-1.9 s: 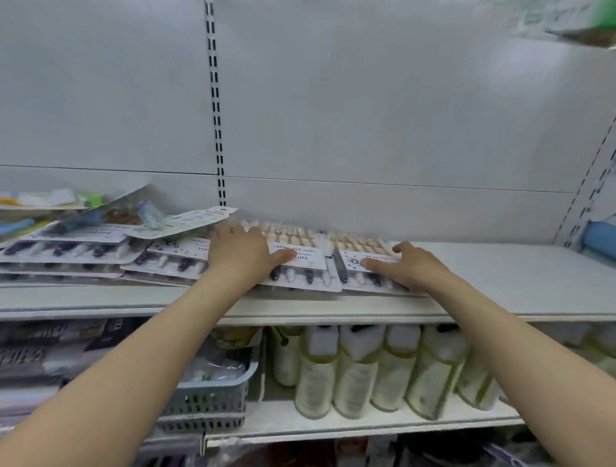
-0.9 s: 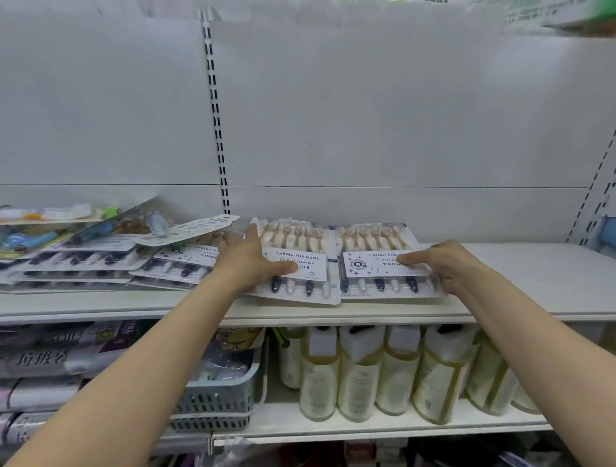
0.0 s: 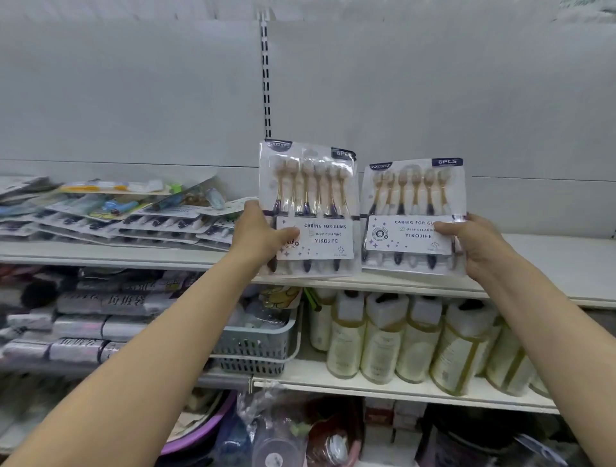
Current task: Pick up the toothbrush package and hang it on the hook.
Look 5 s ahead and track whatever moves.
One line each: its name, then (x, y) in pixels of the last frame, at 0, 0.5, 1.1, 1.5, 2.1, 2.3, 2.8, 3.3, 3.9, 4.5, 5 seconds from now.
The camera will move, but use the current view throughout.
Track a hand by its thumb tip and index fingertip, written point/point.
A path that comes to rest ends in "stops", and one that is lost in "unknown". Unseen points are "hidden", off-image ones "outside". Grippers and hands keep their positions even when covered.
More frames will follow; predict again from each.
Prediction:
white six-pack of toothbrushes: (310, 210) (23, 191) outside outside outside outside outside outside outside outside outside
white six-pack of toothbrushes: (414, 216) (206, 162) outside outside outside outside outside outside outside outside outside
left hand: (302, 231)/(274, 216) (0, 227)/outside outside outside outside outside outside outside outside outside outside
right hand: (435, 228)/(439, 218) (240, 186)/(246, 157) outside outside outside outside outside outside outside outside outside

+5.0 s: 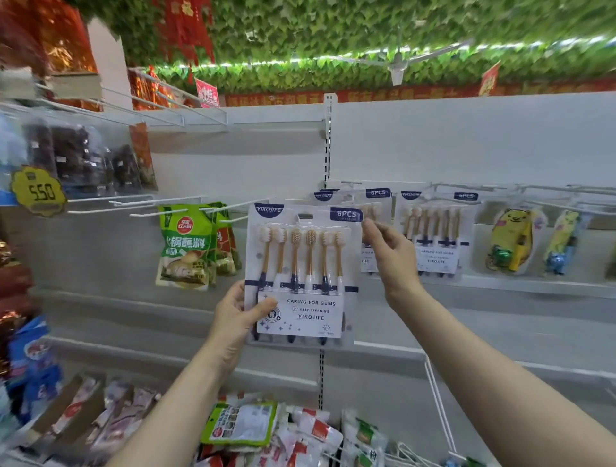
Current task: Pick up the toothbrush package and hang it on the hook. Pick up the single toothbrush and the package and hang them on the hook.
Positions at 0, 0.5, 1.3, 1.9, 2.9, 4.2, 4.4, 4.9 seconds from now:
white six-pack of toothbrushes: (302, 274) (350, 260) (352, 241) (355, 240) (396, 255) hidden hidden hidden
left hand: (277, 305)/(267, 284) (327, 285)/(316, 269) (328, 266)/(321, 254) (333, 263)/(326, 253) (547, 346)/(533, 268) unknown
right hand: (363, 225)/(361, 226) (389, 215)/(402, 207) (376, 211)/(388, 206) (378, 209)/(389, 204) outside unknown

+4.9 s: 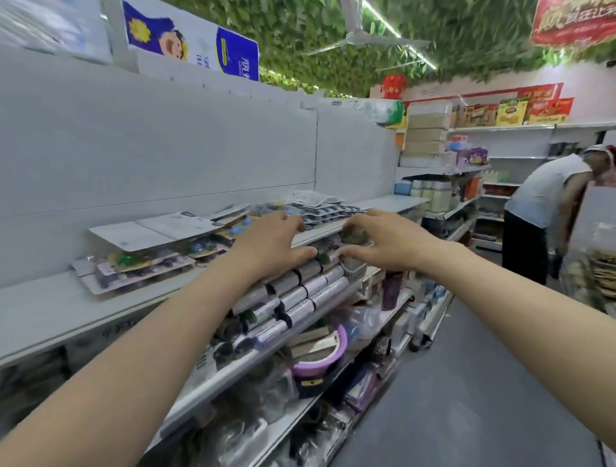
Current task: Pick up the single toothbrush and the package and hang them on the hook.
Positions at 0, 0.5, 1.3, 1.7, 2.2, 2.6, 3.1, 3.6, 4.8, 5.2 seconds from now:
bear package with green toothbrush: hidden hidden (332, 198) (332, 198) (331, 200) (328, 194) (340, 180) (350, 182) (316, 208) (226, 246)
single toothbrush in clear case: hidden hidden hidden hidden hidden hidden (329, 190) (336, 180) (305, 188) (212, 212)
left hand: (316, 251)/(302, 230) (360, 218)/(347, 205) (349, 194)/(338, 189) (344, 195)/(329, 199) (338, 191)/(330, 195) (335, 189)/(330, 194) (335, 197)/(327, 191) (343, 193)/(331, 182) (320, 212)/(304, 202) (239, 242)/(213, 230)
right hand: (340, 248)/(344, 223) (376, 216)/(373, 201) (368, 191)/(366, 187) (355, 197)/(349, 195) (343, 194)/(335, 192) (339, 187)/(330, 188) (346, 183)/(343, 173) (355, 185)/(351, 175) (321, 194)/(313, 206) (227, 226)/(224, 239)

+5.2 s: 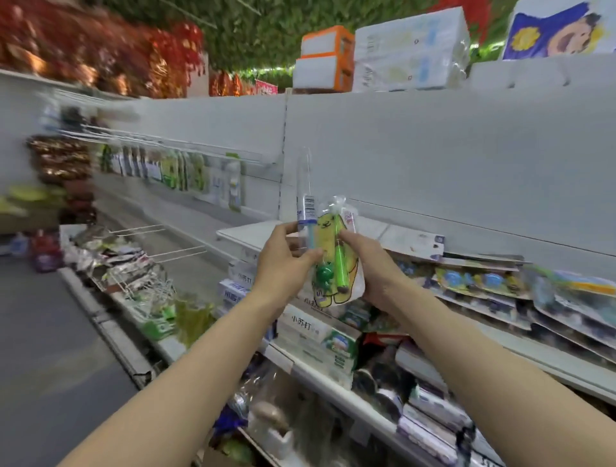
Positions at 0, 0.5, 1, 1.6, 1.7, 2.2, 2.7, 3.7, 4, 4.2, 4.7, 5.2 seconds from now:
bear package with green toothbrush: (337, 254) (238, 189) (137, 178) (124, 171) (130, 168) (147, 167) (160, 169) stops
single toothbrush in clear case: (307, 207) (197, 175) (90, 165) (84, 158) (91, 155) (109, 150) (110, 151) (101, 154) (103, 153) (108, 154) (120, 161) (133, 168)
left hand: (324, 249)/(307, 224) (209, 208)/(198, 195) (98, 193)/(94, 181) (88, 180)/(87, 170) (95, 176)/(94, 167) (114, 171)/(117, 162) (115, 173)/(120, 163) (112, 180)/(117, 169) (115, 181)/(120, 171) (120, 183)/(125, 172) (133, 185)/(139, 179) (146, 185)/(149, 183)
right hand: (340, 233)/(319, 241) (241, 179)/(238, 182) (137, 176)/(142, 174) (125, 169)/(129, 166) (130, 166)/(132, 163) (145, 167)/(147, 165) (158, 168)/(163, 167) (114, 145)/(120, 147) (117, 145)/(123, 148) (123, 147)/(131, 149) (136, 157)/(138, 156) (146, 160)/(157, 162)

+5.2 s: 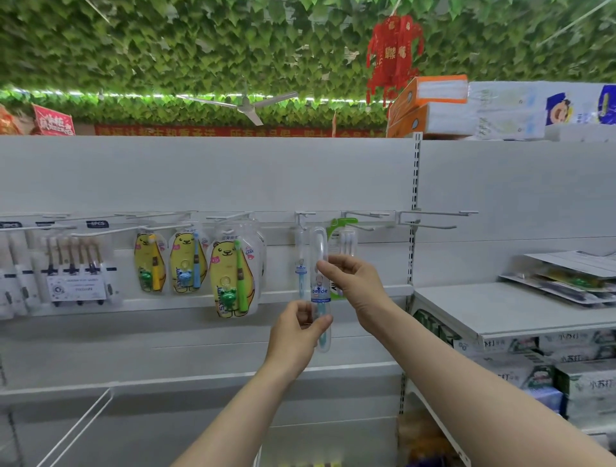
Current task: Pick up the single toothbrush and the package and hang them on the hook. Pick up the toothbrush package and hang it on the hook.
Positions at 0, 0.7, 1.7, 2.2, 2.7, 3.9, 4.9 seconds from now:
single toothbrush in clear case: (321, 288) (306, 285) (302, 263) (304, 266) (308, 257) hidden hidden
left hand: (329, 314)/(320, 308) (313, 312)/(306, 304) (303, 287)/(298, 280) (304, 290)/(298, 284) (330, 307)/(319, 288) outside outside
right hand: (317, 264)/(320, 260) (305, 268)/(308, 263) (301, 257)/(304, 251) (301, 259)/(304, 255) (373, 297)/(373, 277) outside outside

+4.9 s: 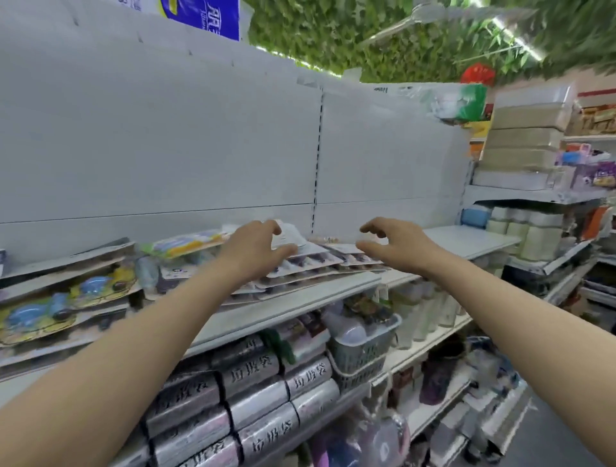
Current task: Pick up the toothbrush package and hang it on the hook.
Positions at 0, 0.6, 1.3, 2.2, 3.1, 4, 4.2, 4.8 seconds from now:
bear package with blue toothbrush: (287, 234) (295, 228) (273, 224) (262, 220) (296, 199) (241, 223) outside hidden
white six-pack of toothbrushes: (302, 256) (302, 256) (302, 256) (296, 249) (347, 222) (324, 196) (116, 219) hidden
left hand: (294, 246)/(278, 232) (319, 231)/(278, 230) (275, 213)/(268, 227) (265, 232)/(243, 230) (303, 225)/(289, 216) (260, 282)/(227, 264) outside unknown
right hand: (358, 240)/(363, 228) (364, 242)/(362, 236) (315, 242)/(313, 235) (302, 232)/(307, 223) (357, 221)/(354, 220) (343, 220)/(338, 206) (185, 250)/(187, 226) unknown

